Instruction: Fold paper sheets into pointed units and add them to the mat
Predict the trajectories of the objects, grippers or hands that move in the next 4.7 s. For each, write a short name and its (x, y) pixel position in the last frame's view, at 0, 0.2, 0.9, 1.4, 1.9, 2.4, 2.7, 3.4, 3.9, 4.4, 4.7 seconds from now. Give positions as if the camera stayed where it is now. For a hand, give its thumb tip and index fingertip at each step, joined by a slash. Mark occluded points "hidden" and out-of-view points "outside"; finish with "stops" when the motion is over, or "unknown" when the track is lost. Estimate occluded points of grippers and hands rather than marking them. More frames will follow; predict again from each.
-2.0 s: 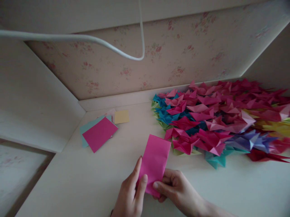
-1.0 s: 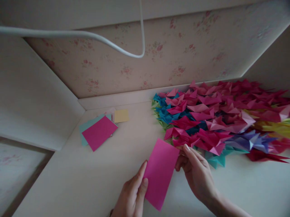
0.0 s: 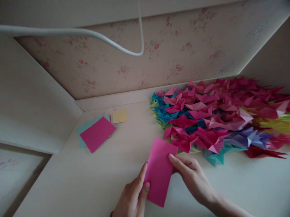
folded pink paper sheet: (160, 172) (164, 176) (154, 177) (148, 184) (149, 166) (151, 170) (149, 174) (154, 184) (155, 185) (153, 197) (149, 193)
left hand: (145, 183)/(146, 165) (148, 185)/(148, 166) (144, 171)/(148, 168) (137, 171)/(140, 170) (142, 173)/(145, 184) (142, 175)/(140, 159) (140, 173)/(140, 159) (146, 175)/(150, 170) (148, 179)/(154, 170) (149, 178)/(153, 172) (143, 174)/(146, 174)
right hand: (169, 154)/(164, 169) (180, 143)/(175, 148) (159, 163)/(163, 180) (161, 178)/(155, 172) (160, 175)/(159, 185) (160, 172)/(162, 180) (159, 175)/(158, 175) (158, 172)/(151, 166) (157, 172)/(150, 169) (155, 178)/(148, 179) (155, 173)/(154, 180)

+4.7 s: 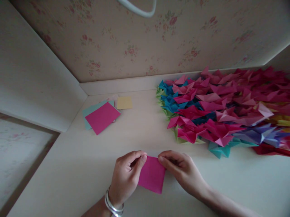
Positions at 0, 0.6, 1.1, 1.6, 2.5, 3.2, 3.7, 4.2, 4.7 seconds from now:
folded pink paper sheet: (152, 174) (152, 172) (153, 172) (156, 177) (150, 169) (154, 175) (150, 169) (148, 173) (148, 189)
left hand: (146, 157)/(150, 157) (143, 156)/(146, 156) (142, 158)/(147, 158) (146, 163)/(152, 162) (139, 155)/(143, 155) (143, 158)/(148, 158) (139, 155)/(142, 154) (133, 147)/(139, 150) (148, 165)/(154, 161)
right hand: (158, 157)/(157, 164) (159, 156)/(156, 152) (159, 156)/(160, 168) (155, 157)/(159, 170) (154, 163)/(154, 178) (158, 157)/(165, 176) (154, 167)/(154, 185) (155, 177)/(165, 195) (155, 194)/(170, 209)

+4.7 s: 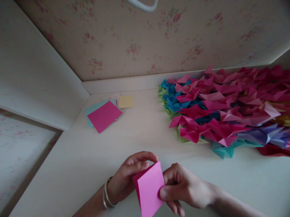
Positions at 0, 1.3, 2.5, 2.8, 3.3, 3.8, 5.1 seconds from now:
folded pink paper sheet: (150, 188) (150, 142) (150, 143) (149, 144) (148, 144) (146, 147) (150, 161)
left hand: (150, 164)/(156, 160) (143, 157)/(147, 154) (147, 154)/(142, 155) (146, 153)/(134, 154) (147, 153)/(139, 148) (150, 155)/(151, 159) (142, 154)/(144, 145)
right hand: (158, 194)/(172, 208) (168, 162)/(164, 164) (165, 156)/(167, 166) (165, 155)/(167, 164) (165, 154)/(169, 152) (162, 156)/(166, 155) (165, 165)/(168, 144)

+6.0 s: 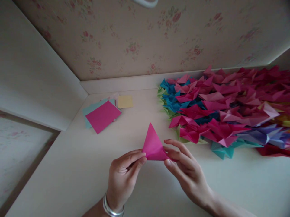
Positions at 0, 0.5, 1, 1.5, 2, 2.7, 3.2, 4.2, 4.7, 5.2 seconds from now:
folded pink paper sheet: (154, 146) (156, 149) (157, 151) (155, 150) (156, 150) (157, 151) (159, 151) (158, 151) (155, 154) (157, 157)
left hand: (144, 158)/(148, 154) (149, 159)/(150, 157) (152, 163)/(155, 161) (148, 155)/(146, 146) (148, 157)/(150, 152) (149, 160)/(154, 158) (154, 166)/(156, 156) (152, 163)/(155, 162) (157, 163)/(157, 169) (155, 163)/(155, 174)
right hand: (166, 161)/(160, 154) (166, 156)/(164, 160) (166, 153)/(166, 155) (165, 154)/(161, 148) (166, 153)/(161, 146) (166, 151)/(161, 146) (169, 148)/(164, 144) (168, 150)/(162, 147) (166, 155)/(160, 152) (157, 165)/(157, 151)

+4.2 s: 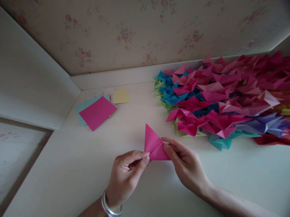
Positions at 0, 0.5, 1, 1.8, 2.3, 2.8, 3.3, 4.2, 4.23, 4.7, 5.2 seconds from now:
folded pink paper sheet: (155, 146) (152, 149) (154, 152) (148, 144) (161, 160) (151, 150) (163, 172) (161, 162) (162, 162) (165, 171) (160, 168)
left hand: (149, 158)/(152, 157) (153, 158)/(154, 164) (152, 159)/(152, 169) (147, 150)/(148, 155) (155, 160)/(151, 171) (151, 157)/(147, 170) (156, 170)/(154, 180) (151, 156)/(156, 161) (150, 155)/(156, 159) (156, 157)/(164, 159) (148, 154)/(150, 152)
right hand: (165, 145)/(159, 141) (163, 149)/(157, 147) (154, 160)/(154, 145) (161, 151)/(161, 145) (150, 175)/(148, 192) (162, 156)/(173, 182) (171, 158)/(172, 173) (171, 156)/(166, 150) (170, 157)/(166, 148) (167, 162)/(161, 146) (169, 150)/(159, 147)

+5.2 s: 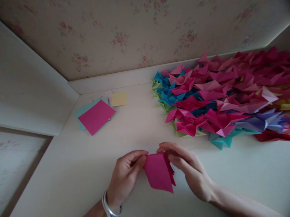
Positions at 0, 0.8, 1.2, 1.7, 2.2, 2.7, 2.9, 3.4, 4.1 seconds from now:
folded pink paper sheet: (159, 171) (151, 162) (152, 162) (152, 162) (152, 162) (149, 167) stops
left hand: (148, 157)/(150, 154) (142, 155)/(145, 150) (148, 167)/(149, 151) (152, 177)/(152, 151) (155, 171)/(154, 155) (152, 169)/(156, 163) (156, 175)/(159, 166) (151, 171)/(157, 164) (151, 163)/(155, 162)
right hand: (168, 152)/(158, 149) (163, 156)/(156, 147) (163, 161)/(155, 156) (162, 156)/(157, 155) (161, 160)/(155, 157) (157, 170)/(152, 165) (157, 172)/(154, 167) (159, 170)/(156, 167) (155, 161)/(154, 166)

